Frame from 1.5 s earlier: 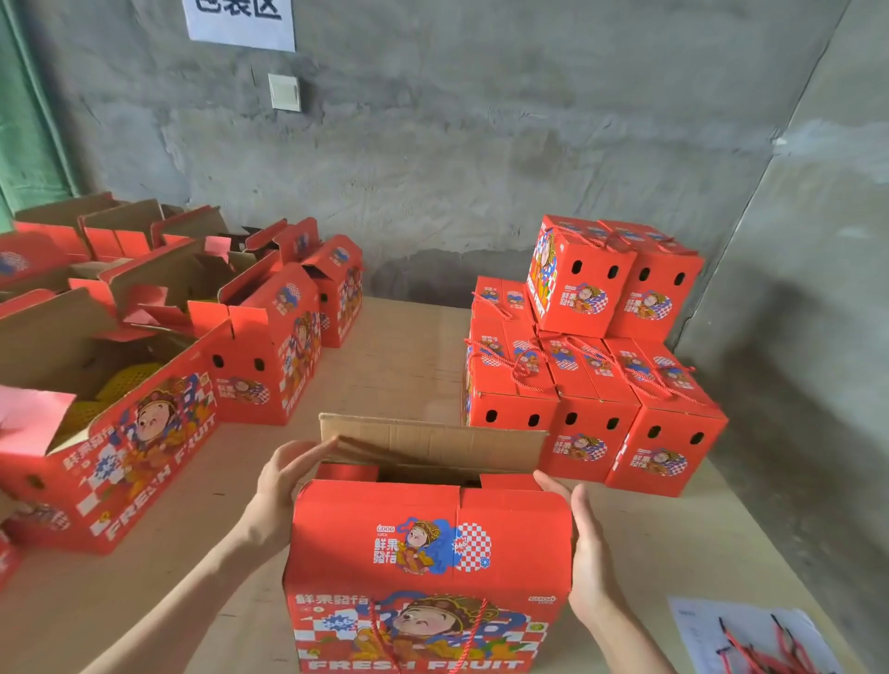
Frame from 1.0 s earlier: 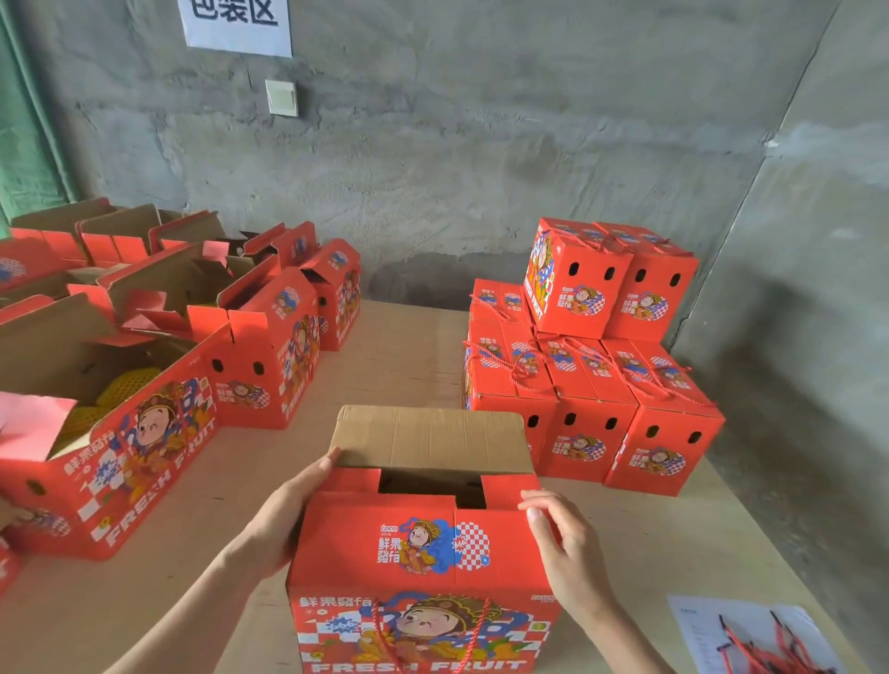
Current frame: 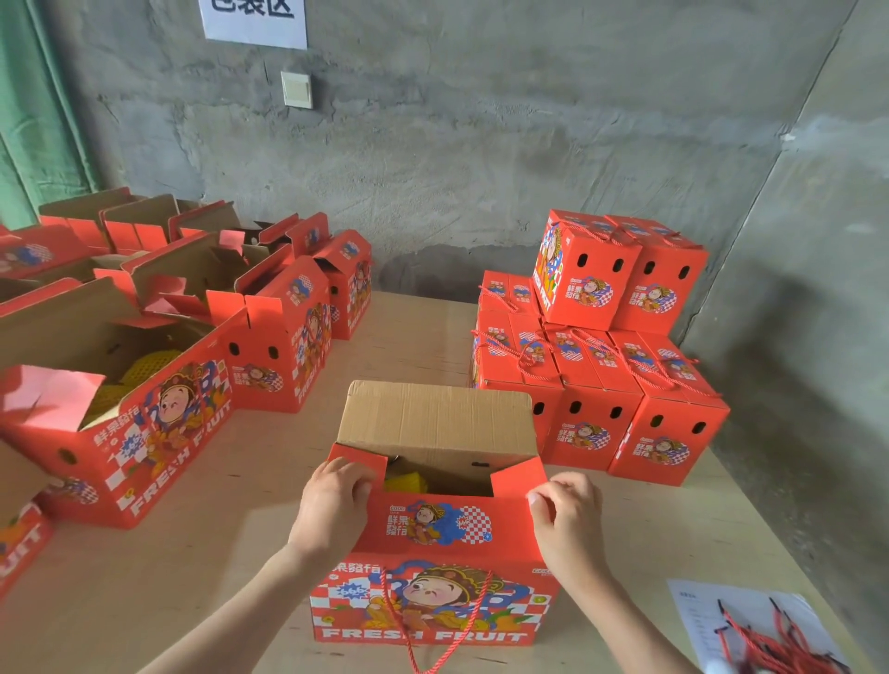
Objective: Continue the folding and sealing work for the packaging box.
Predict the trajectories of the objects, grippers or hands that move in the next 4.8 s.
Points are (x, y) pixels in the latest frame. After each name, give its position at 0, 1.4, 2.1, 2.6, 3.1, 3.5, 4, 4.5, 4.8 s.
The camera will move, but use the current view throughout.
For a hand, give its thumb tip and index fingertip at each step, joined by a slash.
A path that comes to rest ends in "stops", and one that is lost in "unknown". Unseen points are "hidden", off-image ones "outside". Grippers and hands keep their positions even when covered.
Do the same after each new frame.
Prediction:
red fruit gift box with rope handles: (433, 536) (434, 546) (435, 545) (435, 544) (437, 546) (431, 540) (419, 536) (402, 508) (404, 504)
left hand: (360, 478)/(373, 479) (392, 484)/(364, 434) (389, 481)/(387, 433) (385, 478)/(394, 437) (401, 484)/(406, 443) (448, 511)/(446, 476) (383, 475)/(348, 438) (372, 481)/(343, 442) (336, 501)/(375, 520)
right hand: (538, 502)/(536, 506) (510, 489)/(493, 452) (514, 487)/(494, 455) (511, 494)/(492, 460) (504, 496)/(483, 472) (503, 491)/(487, 466) (468, 576)/(460, 511) (407, 538)/(425, 500) (461, 491)/(428, 516)

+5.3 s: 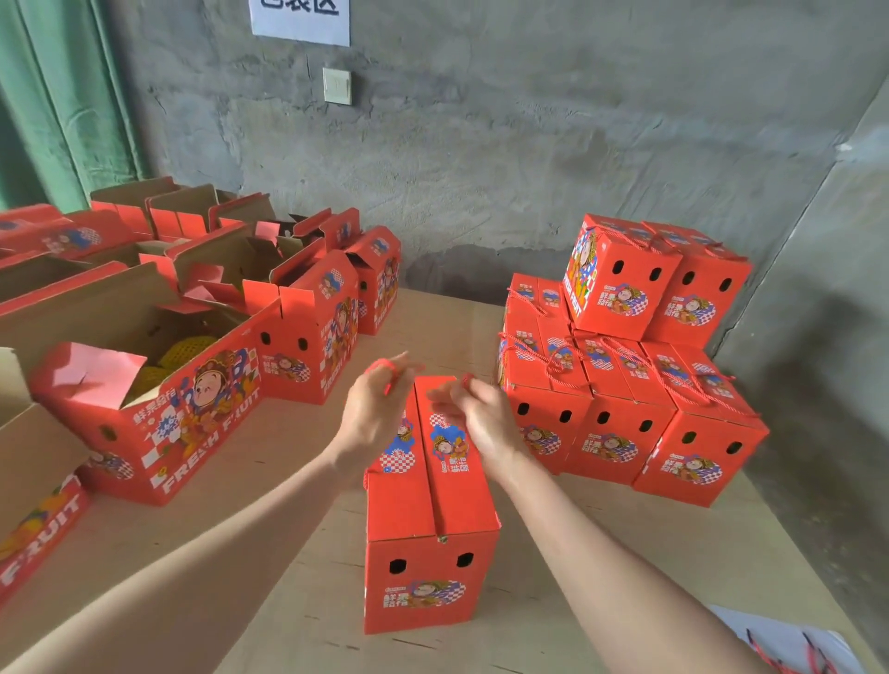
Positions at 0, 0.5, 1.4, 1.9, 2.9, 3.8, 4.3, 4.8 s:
red fruit gift box with rope handles: (428, 507) (425, 508) (444, 400) (415, 438) (410, 398) (472, 312) stops
left hand: (408, 366)/(419, 375) (374, 411)/(371, 426) (414, 335)/(397, 291) (400, 417)/(378, 406) (388, 400)/(397, 390) (437, 329)/(454, 302) (431, 323)/(449, 295) (305, 301)/(297, 272)
right hand: (449, 388)/(435, 392) (420, 382)/(416, 390) (453, 150)/(451, 158) (432, 275)/(425, 281) (423, 439)/(415, 382) (465, 335)/(464, 299) (459, 319)/(467, 292) (312, 312)/(324, 316)

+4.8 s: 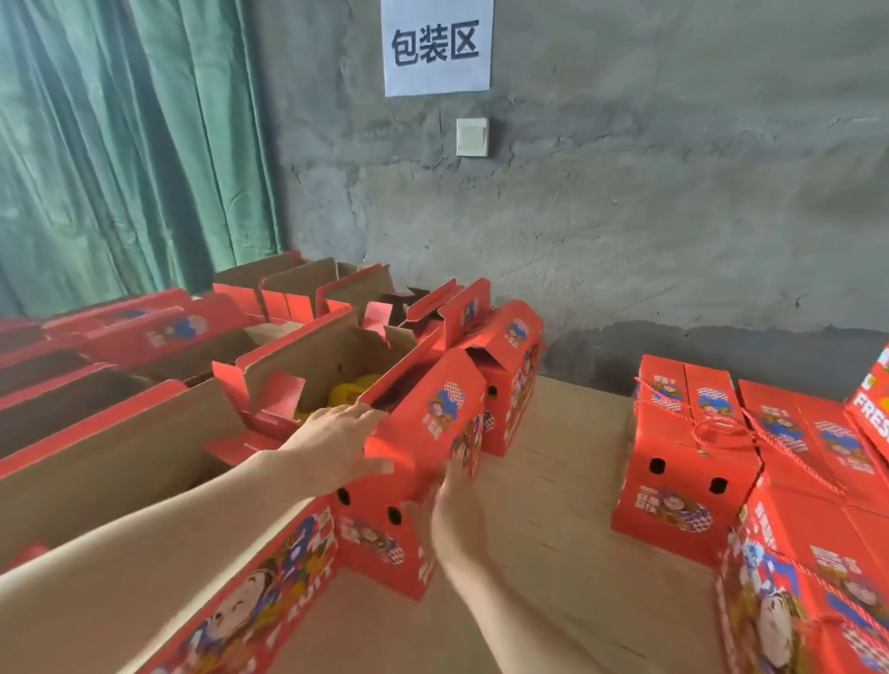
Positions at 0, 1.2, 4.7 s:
red fruit gift box with rope handles: (406, 466) (488, 649) outside
left hand: (398, 459)/(393, 400) (371, 603)/(401, 523) outside
right hand: (407, 479)/(429, 469) outside unknown

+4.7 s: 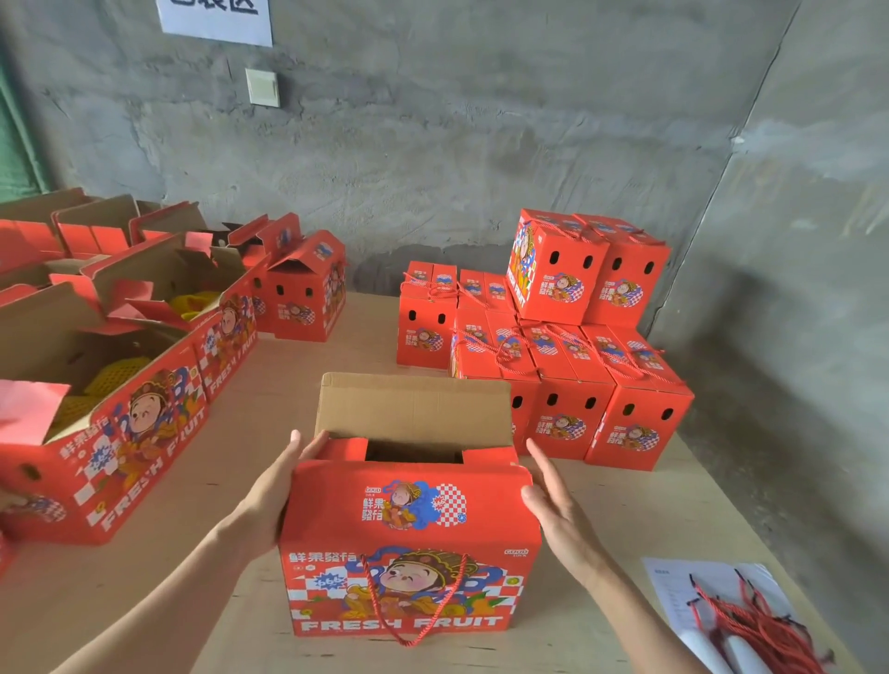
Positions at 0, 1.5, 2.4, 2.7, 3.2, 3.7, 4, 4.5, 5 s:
left hand: (304, 426)/(336, 434) (307, 474)/(302, 458) (318, 470)/(279, 412) (351, 467)/(330, 430) (366, 475)/(358, 426) (362, 471)/(367, 425) (361, 475)/(357, 420) (359, 473)/(367, 434) (409, 492)/(410, 447)
right hand: (521, 485)/(518, 445) (503, 477)/(515, 460) (468, 477)/(494, 449) (495, 464)/(487, 449) (484, 475)/(481, 447) (482, 473)/(467, 444) (483, 474)/(467, 445) (483, 478)/(467, 449) (464, 493)/(453, 450)

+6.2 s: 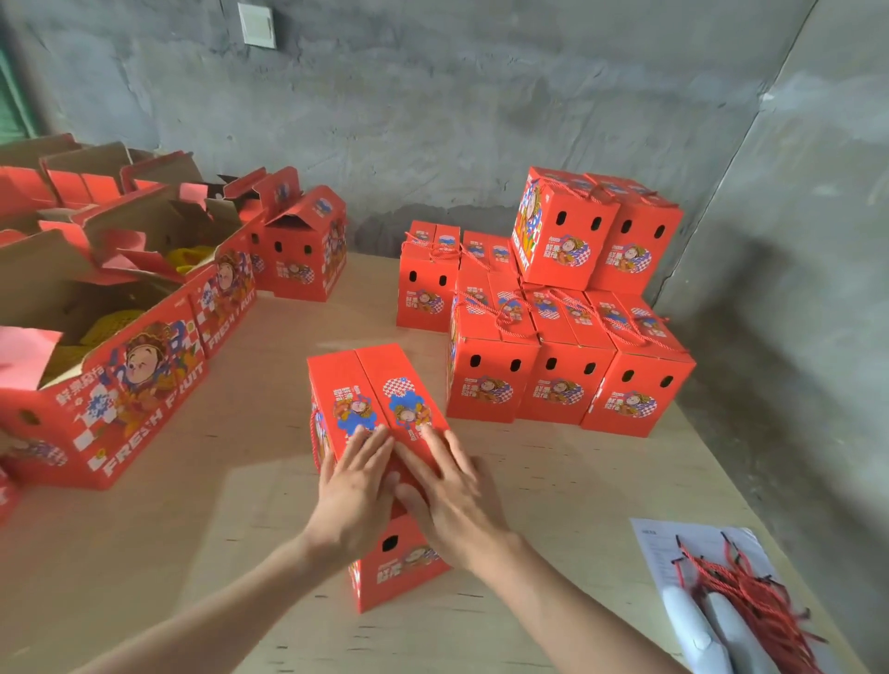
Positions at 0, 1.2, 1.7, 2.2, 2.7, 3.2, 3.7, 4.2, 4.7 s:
red fruit gift box with rope handles: (386, 472) (392, 474) (395, 476) (411, 384) (406, 365) (393, 415) (392, 417) (402, 379) (424, 336)
left hand: (390, 460)/(391, 424) (348, 349)/(366, 363) (341, 334)/(337, 364) (339, 331)/(327, 294) (335, 293)/(319, 273) (325, 426)/(335, 396) (339, 420)/(354, 396) (340, 388)/(359, 371) (360, 362)/(388, 319)
right hand: (397, 484)/(395, 436) (394, 353)/(383, 363) (378, 337)/(363, 340) (380, 150)/(360, 147) (375, 100)/(359, 93) (375, 260)/(357, 268) (345, 427)/(356, 365) (383, 415)/(374, 353) (421, 364)/(406, 310)

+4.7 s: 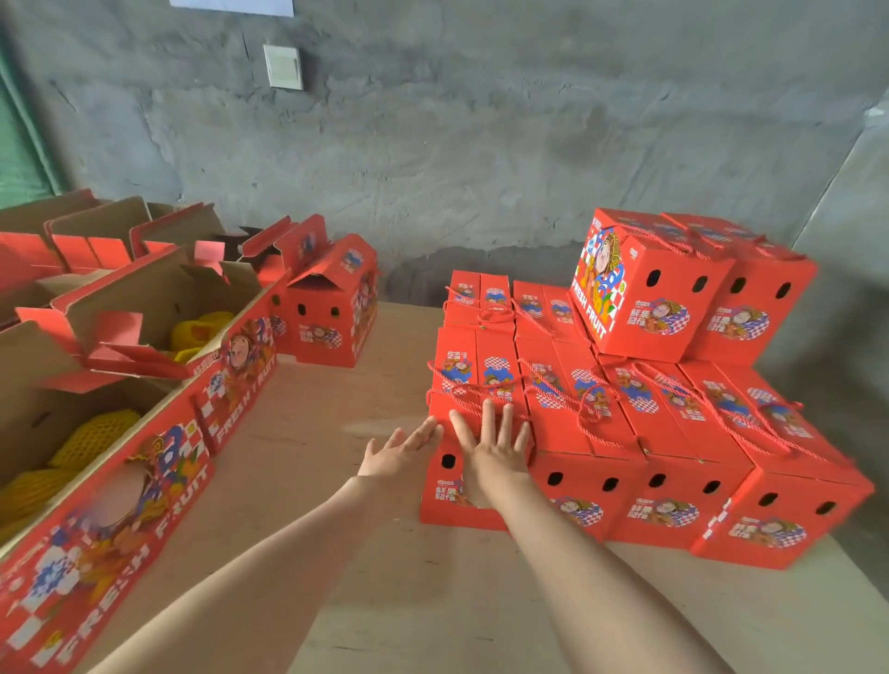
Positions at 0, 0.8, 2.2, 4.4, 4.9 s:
red fruit gift box with rope handles: (475, 424) (472, 406) stops
red fruit gift box with rope handles: (83, 493) (83, 493) (170, 532) (460, 635) (458, 623)
left hand: (401, 487)/(436, 421) (304, 523)/(314, 515) outside (284, 596)/(344, 614) (321, 638)/(336, 588)
right hand: (480, 481)/(458, 405) (427, 445)/(419, 409) (206, 557)/(207, 568) outside/(612, 644) (631, 639)/(615, 635)

